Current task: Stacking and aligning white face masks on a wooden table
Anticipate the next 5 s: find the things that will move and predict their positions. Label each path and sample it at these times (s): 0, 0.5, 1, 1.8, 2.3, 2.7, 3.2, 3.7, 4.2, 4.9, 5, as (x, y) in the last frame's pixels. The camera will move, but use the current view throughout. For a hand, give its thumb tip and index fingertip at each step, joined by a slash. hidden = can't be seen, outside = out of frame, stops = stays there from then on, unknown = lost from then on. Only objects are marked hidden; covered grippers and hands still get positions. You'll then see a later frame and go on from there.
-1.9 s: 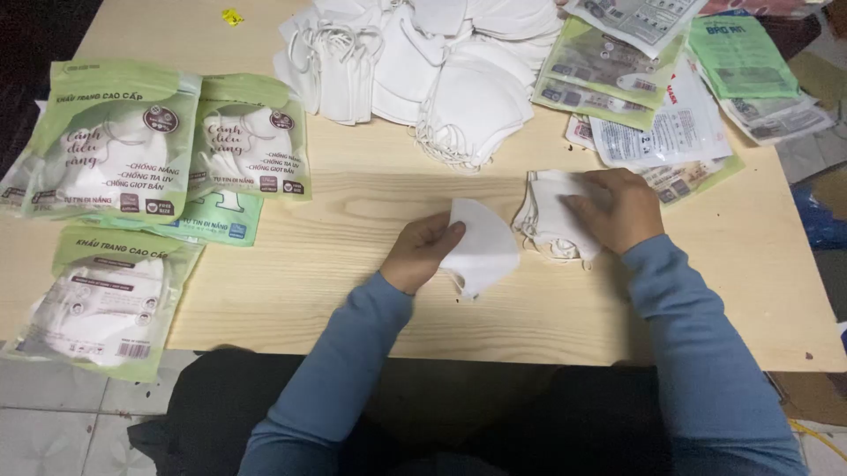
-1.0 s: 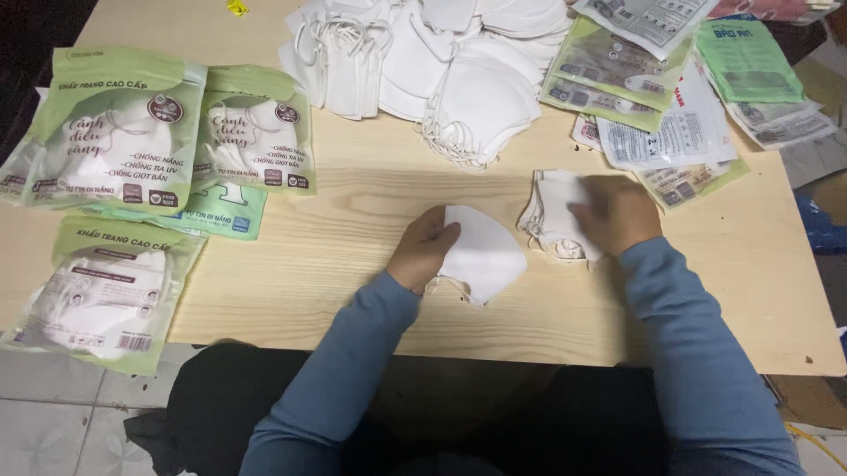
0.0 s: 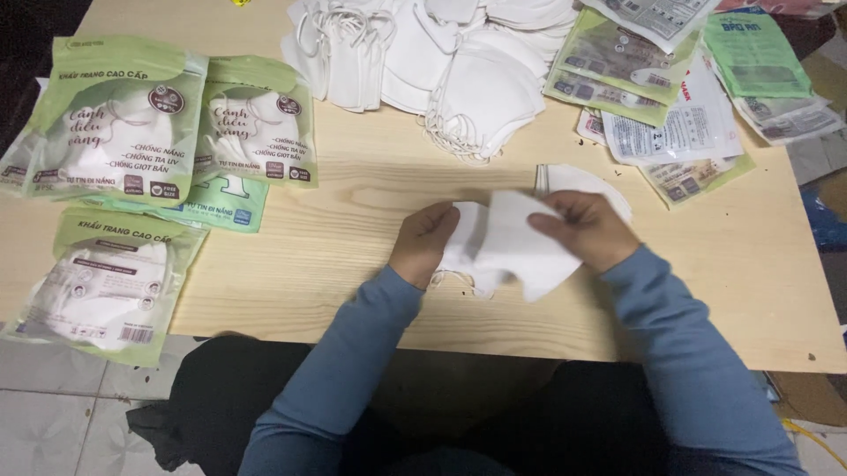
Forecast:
stack of white face masks: (464, 245) (485, 254) (489, 251) (480, 249) (488, 252) (491, 252) (490, 256) (487, 255) (475, 252) (485, 252) (488, 252)
white face mask: (525, 243) (498, 254) hidden hidden hidden hidden hidden hidden hidden hidden hidden
white face mask: (582, 186) (582, 186) (573, 202) (564, 206) (502, 252) hidden hidden hidden hidden hidden hidden
white face mask: hidden hidden hidden hidden (586, 200) (586, 200) (586, 200) (576, 204) (538, 233) (505, 250) (503, 250)
right hand: (528, 214)/(525, 214) (495, 231)/(497, 227) (574, 204)/(593, 170) (574, 192)/(577, 188) (493, 230)/(495, 226) (510, 220)/(510, 216) (583, 202)/(604, 165) (590, 201)/(602, 176) (548, 208)/(550, 201) (510, 222)/(516, 218) (509, 223)/(513, 218)

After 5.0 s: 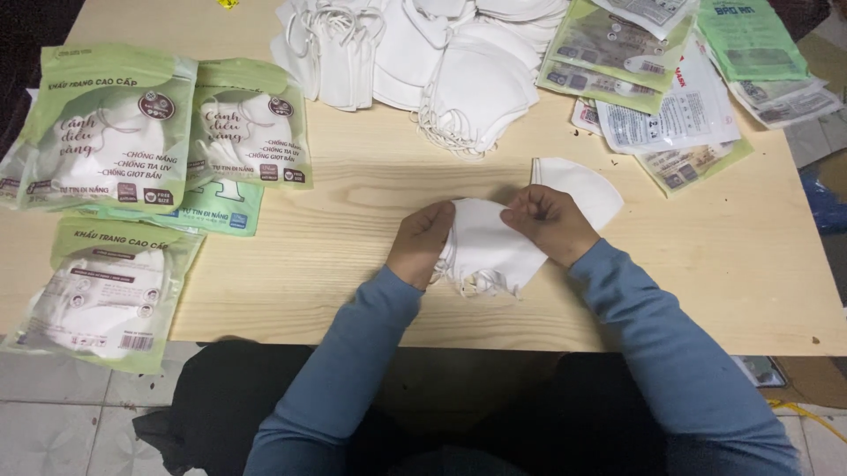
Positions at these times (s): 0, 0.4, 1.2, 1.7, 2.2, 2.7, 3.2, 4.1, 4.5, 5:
white face mask: (580, 192) (580, 192) (566, 192) (571, 182) (496, 243) hidden hidden hidden hidden hidden
white face mask: hidden hidden hidden hidden (572, 187) (572, 187) (558, 199) (567, 187) (516, 240) (506, 244)
right hand: (504, 217)/(508, 212) (570, 184)/(572, 168) (573, 194)/(585, 168) (584, 170)/(594, 161) (491, 221)/(490, 211) (505, 224)/(503, 209) (568, 197)/(583, 166) (597, 162)/(611, 154) (529, 211)/(530, 197) (513, 219)/(518, 207)

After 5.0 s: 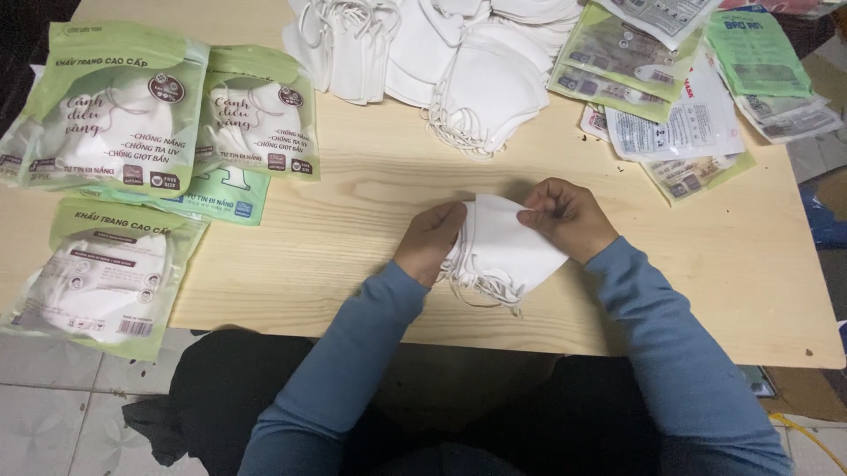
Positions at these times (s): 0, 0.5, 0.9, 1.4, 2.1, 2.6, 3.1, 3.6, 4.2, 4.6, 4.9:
stack of white face masks: (484, 251) (480, 248) (496, 254) (487, 245) (488, 235) (455, 187) (475, 240) (446, 260) (410, 210) (411, 187) (383, 169)
white face mask: (513, 245) (542, 235) (509, 250) hidden hidden hidden hidden hidden hidden hidden hidden
left hand: (467, 204)/(472, 201) (469, 210)/(474, 201) (481, 216)/(478, 204) (462, 201)/(460, 194) (449, 202)/(452, 198) (487, 230)/(496, 205) (487, 216)/(444, 157) (434, 226)/(431, 193) (384, 178)/(398, 164) (385, 187)/(399, 167) (362, 176)/(381, 153)
right hand: (520, 220)/(526, 209) (550, 206)/(554, 194) (513, 223)/(515, 210) (519, 118)/(534, 100) (480, 89)/(502, 27) (490, 177)/(497, 160) (490, 221)/(476, 188) (451, 243)/(453, 214) (503, 116)/(510, 91) (479, 101)/(526, 36) (487, 113)/(519, 64)

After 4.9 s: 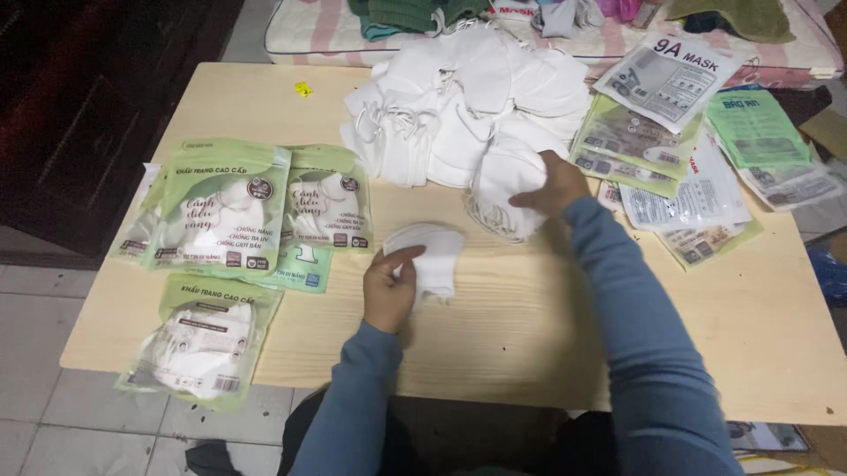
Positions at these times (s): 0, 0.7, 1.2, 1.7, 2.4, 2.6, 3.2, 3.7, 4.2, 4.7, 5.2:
stack of white face masks: (426, 260) (472, 306) (474, 299) (469, 298) (475, 308) (475, 305) (475, 301) (477, 301) (477, 300) (473, 297) (477, 305)
thick stack of white face masks: (510, 189) (552, 265) (552, 251) stops
white face mask: hidden hidden (548, 262) (556, 265) (482, 308) hidden hidden hidden hidden hidden hidden
white face mask: hidden hidden hidden hidden (542, 259) (542, 259) (542, 259) (542, 259) (544, 257) (549, 256) (489, 306)
left hand: (409, 265)/(425, 248) (453, 296)/(464, 281) (456, 286)/(465, 273) (453, 281)/(462, 269) (457, 279)/(458, 279) (453, 275)/(457, 277) (452, 270)/(456, 270) (450, 270)/(456, 275) (453, 267)/(459, 272) (448, 267)/(454, 271) (457, 272)/(466, 276)
right hand: (509, 202)/(534, 160) (553, 273)/(561, 232) (556, 278)/(567, 238) (563, 275)/(573, 264) (540, 249)/(565, 227) (546, 261)/(571, 225) (549, 263)/(564, 232) (549, 264)/(560, 237) (549, 263)/(565, 230) (558, 247)/(570, 236) (499, 291)/(504, 281)

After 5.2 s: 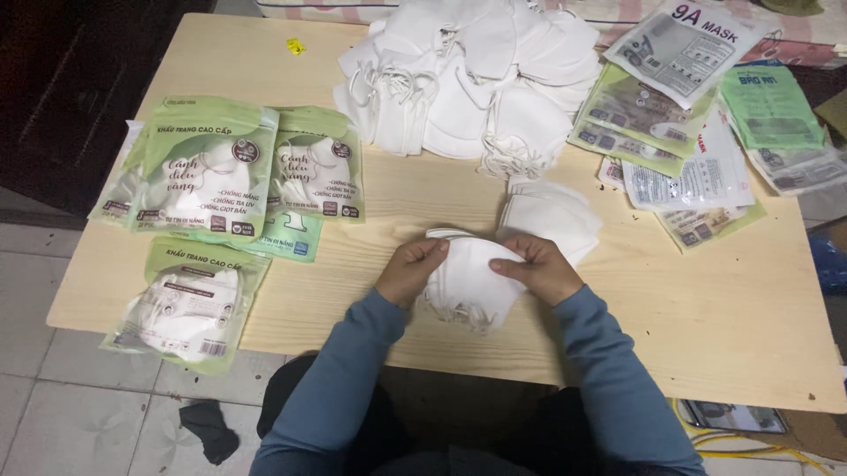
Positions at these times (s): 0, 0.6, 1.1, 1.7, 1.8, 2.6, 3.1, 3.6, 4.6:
white face mask: hidden hidden (539, 234) (553, 235) (523, 258) (483, 266) hidden hidden hidden
white face mask: hidden hidden hidden hidden hidden (544, 230) (539, 231) (504, 262) (475, 269)
left hand: (449, 243)/(458, 247) (453, 251)/(457, 252) (451, 246)/(454, 243) (432, 234)/(445, 232) (438, 235)/(452, 233) (445, 235)/(456, 225) (439, 240)/(450, 232) stops
right hand: (492, 264)/(497, 254) (525, 234)/(532, 229) (538, 236)/(568, 203) (567, 224)/(578, 219) (535, 242)/(550, 233) (545, 235)/(574, 206) (546, 235)/(563, 205) (521, 243)/(530, 233) (544, 239)/(570, 211)

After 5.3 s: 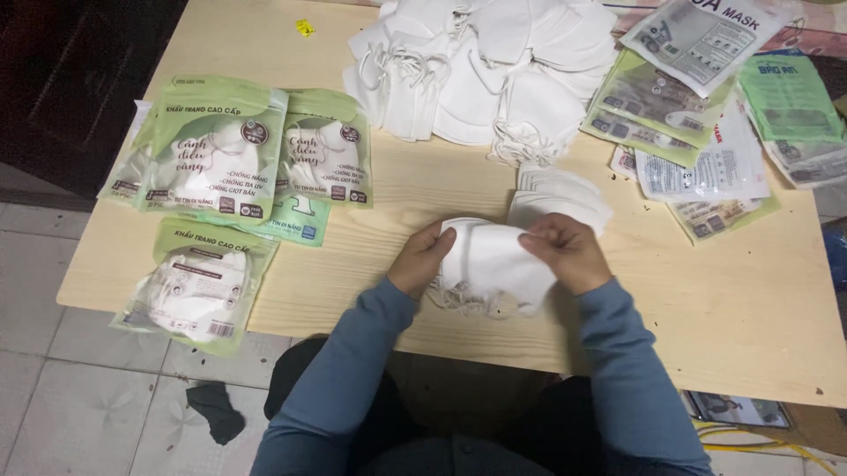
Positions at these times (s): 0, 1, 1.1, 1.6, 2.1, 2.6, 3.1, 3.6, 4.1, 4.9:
stack of white face masks: (461, 262) (475, 260) (475, 260) (475, 259) (465, 263) (481, 262) (474, 261) (472, 262) (463, 259) (468, 270)
white face mask: (510, 263) (479, 257) hidden hidden hidden hidden hidden hidden hidden hidden
white face mask: hidden (546, 231) (546, 231) (553, 232) (505, 263) (488, 261) hidden hidden hidden hidden
white face mask: hidden hidden hidden hidden hidden hidden (546, 229) (544, 231) (545, 240) (476, 268)
left hand: (451, 225)/(464, 218) (447, 227)/(457, 222) (447, 227)/(456, 221) (447, 227)/(456, 220) (452, 231)/(464, 225) (457, 232)/(466, 233) (451, 222)/(456, 211) (443, 235)/(442, 194) (444, 238)/(456, 225) (448, 237)/(450, 237)
right hand: (525, 239)/(531, 229) (549, 231)/(573, 199) (550, 232)/(573, 203) (579, 214)/(590, 205) (519, 241)/(527, 234) (542, 219)/(544, 215) (553, 230)/(577, 199) (559, 229)/(569, 204) (556, 228)/(563, 219) (554, 235)/(574, 198)

